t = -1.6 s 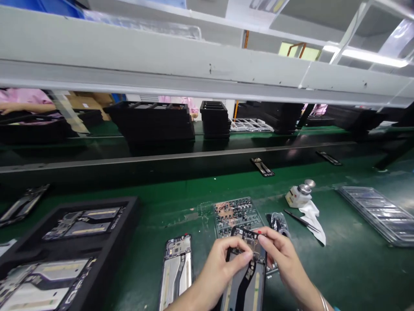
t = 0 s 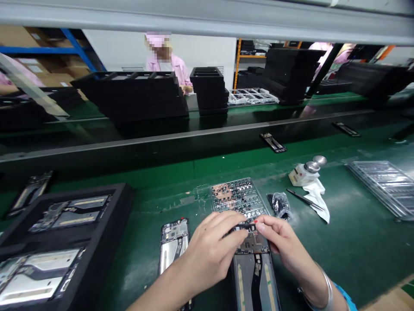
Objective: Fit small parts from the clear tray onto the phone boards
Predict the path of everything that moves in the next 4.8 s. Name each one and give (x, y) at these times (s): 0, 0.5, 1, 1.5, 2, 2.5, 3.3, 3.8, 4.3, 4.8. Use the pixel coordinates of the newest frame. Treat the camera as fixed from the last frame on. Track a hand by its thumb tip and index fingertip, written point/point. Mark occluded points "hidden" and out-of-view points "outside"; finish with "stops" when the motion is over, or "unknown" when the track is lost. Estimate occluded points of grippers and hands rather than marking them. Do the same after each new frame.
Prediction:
black phone assembly with exposed board: (254, 270) (251, 272) (247, 275) (241, 269) (236, 257) (235, 257) (240, 264) (246, 270) (264, 305) outside
black tweezers: (305, 200) (305, 200) (305, 200) (305, 200) (305, 200) (305, 200) (305, 200) (301, 199) (321, 217) (305, 249)
left hand: (236, 238)/(251, 234) (251, 245)/(246, 231) (247, 233)/(247, 240) (247, 233)/(244, 223) (243, 267)/(271, 232) (224, 247)/(273, 266) (238, 251)/(283, 278) (260, 251)/(244, 216) (281, 302)/(270, 253) (280, 303)/(272, 275)
right hand: (254, 224)/(255, 235) (252, 228)/(258, 236) (248, 232)/(258, 242) (250, 228)/(259, 239) (271, 222)/(263, 214) (269, 230)/(269, 240) (271, 219)/(273, 241) (304, 198)/(306, 199) (304, 224)/(295, 214) (287, 262)/(289, 259)

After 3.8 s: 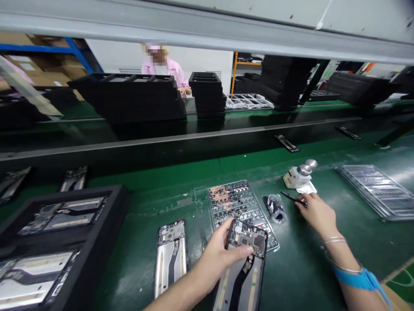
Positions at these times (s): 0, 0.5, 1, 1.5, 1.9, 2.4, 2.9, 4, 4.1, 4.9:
black phone assembly with exposed board: (242, 268) (258, 297) outside outside outside outside outside (248, 294) (250, 268) (255, 252)
black tweezers: (294, 200) (311, 215) (297, 244) (282, 242) (284, 245) (298, 232) (281, 257) (280, 245) (285, 231) (296, 238)
left hand: (255, 249)/(241, 217) (275, 295)/(265, 251) (274, 295)/(266, 271) (277, 298)/(271, 277) (275, 297)/(270, 281) (268, 281)/(266, 274) (263, 277)/(266, 273) (257, 257)/(256, 244) (268, 279)/(250, 224) (224, 254)/(224, 271)
right hand: (297, 199)/(299, 200) (296, 222)/(288, 213) (280, 257)/(282, 254) (274, 251)/(276, 249) (278, 257)/(279, 250) (290, 236)/(295, 252) (267, 269)/(275, 272) (260, 250)/(263, 243) (264, 235)/(269, 229) (271, 231)/(265, 235)

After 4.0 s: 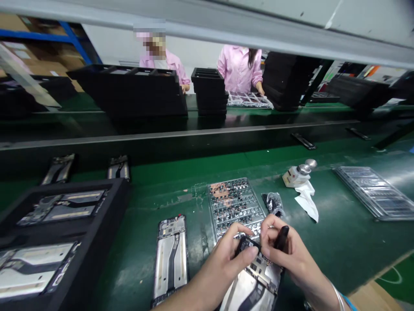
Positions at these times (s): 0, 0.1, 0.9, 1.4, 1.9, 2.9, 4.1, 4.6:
black phone assembly with exposed board: (254, 281) (255, 258) (262, 242) (260, 241) (252, 216) (232, 154) stops
black tweezers: (280, 240) (286, 227) (297, 232) (296, 233) (304, 206) (300, 214) stops
small black camera module: hidden hidden hidden hidden hidden hidden (243, 229) (237, 236)
left hand: (257, 251)/(256, 239) (268, 272)/(251, 220) (225, 249)/(225, 264) (226, 247)/(246, 262) (238, 216)/(240, 208) (243, 228)/(249, 221) (242, 226)/(238, 236) (242, 236)/(238, 243)
right hand: (260, 245)/(263, 238) (264, 231)/(269, 225) (271, 227)/(265, 231) (272, 226)/(269, 235) (293, 206)/(293, 199) (259, 216)/(257, 223) (246, 228)/(248, 232) (262, 225)/(260, 228)

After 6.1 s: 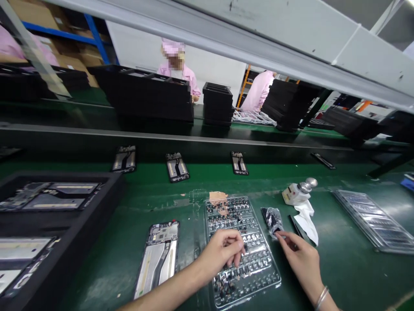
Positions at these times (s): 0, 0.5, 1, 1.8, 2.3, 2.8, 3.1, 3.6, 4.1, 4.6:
black phone assembly with exposed board: (177, 167) (177, 167) (177, 167) (190, 156) (293, 308) outside (288, 301) (277, 290) (267, 292) (260, 296)
small black camera module: (244, 248) (244, 243) (240, 232) (177, 169) (210, 199) (254, 240) hidden hidden hidden hidden
left hand: (248, 243)/(246, 255) (247, 241)/(246, 252) (241, 225)/(242, 238) (177, 168)/(181, 174) (257, 256)/(252, 261) (244, 243)/(258, 243) (245, 260)/(254, 256) (240, 244)/(244, 227) (252, 255)/(244, 246) (247, 249)/(235, 251)
right hand: (279, 236)/(278, 235) (248, 245)/(248, 247) (251, 241)/(244, 228) (202, 169)/(207, 163) (273, 226)/(257, 215) (264, 243)/(246, 234) (257, 243)/(240, 233) (256, 236)/(242, 233) (249, 240)/(251, 252) (244, 248)/(250, 258)

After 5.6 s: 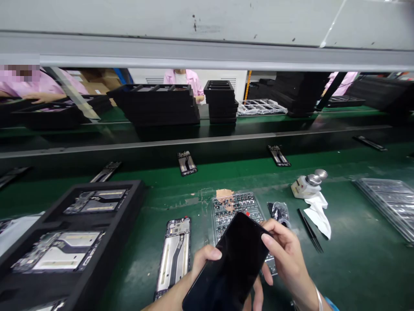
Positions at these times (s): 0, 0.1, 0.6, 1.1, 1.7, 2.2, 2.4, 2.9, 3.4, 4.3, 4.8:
black phone assembly with exposed board: (229, 264) (231, 263) (227, 178) (227, 164) stops
small black camera module: hidden hidden hidden hidden (241, 234) (240, 240) (240, 240) (245, 249) (247, 259) (244, 250) (247, 254)
left hand: (226, 256)/(271, 288) (223, 237)/(268, 281) (223, 179)/(221, 171) (231, 191)/(234, 187) (243, 237)/(242, 252) (240, 236)/(239, 247) (239, 238)/(237, 249) (244, 247)/(243, 260) (245, 259)/(247, 269) (247, 248)/(246, 257) (246, 255)/(247, 266)
right hand: (261, 235)/(261, 243) (262, 230)/(261, 236) (261, 241)/(258, 245) (259, 244)/(255, 248) (241, 238)/(244, 244) (247, 246)/(240, 242) (244, 244)/(242, 243) (261, 247)/(264, 254) (289, 232)/(288, 230) (263, 246)/(266, 250) (248, 253)/(250, 255)

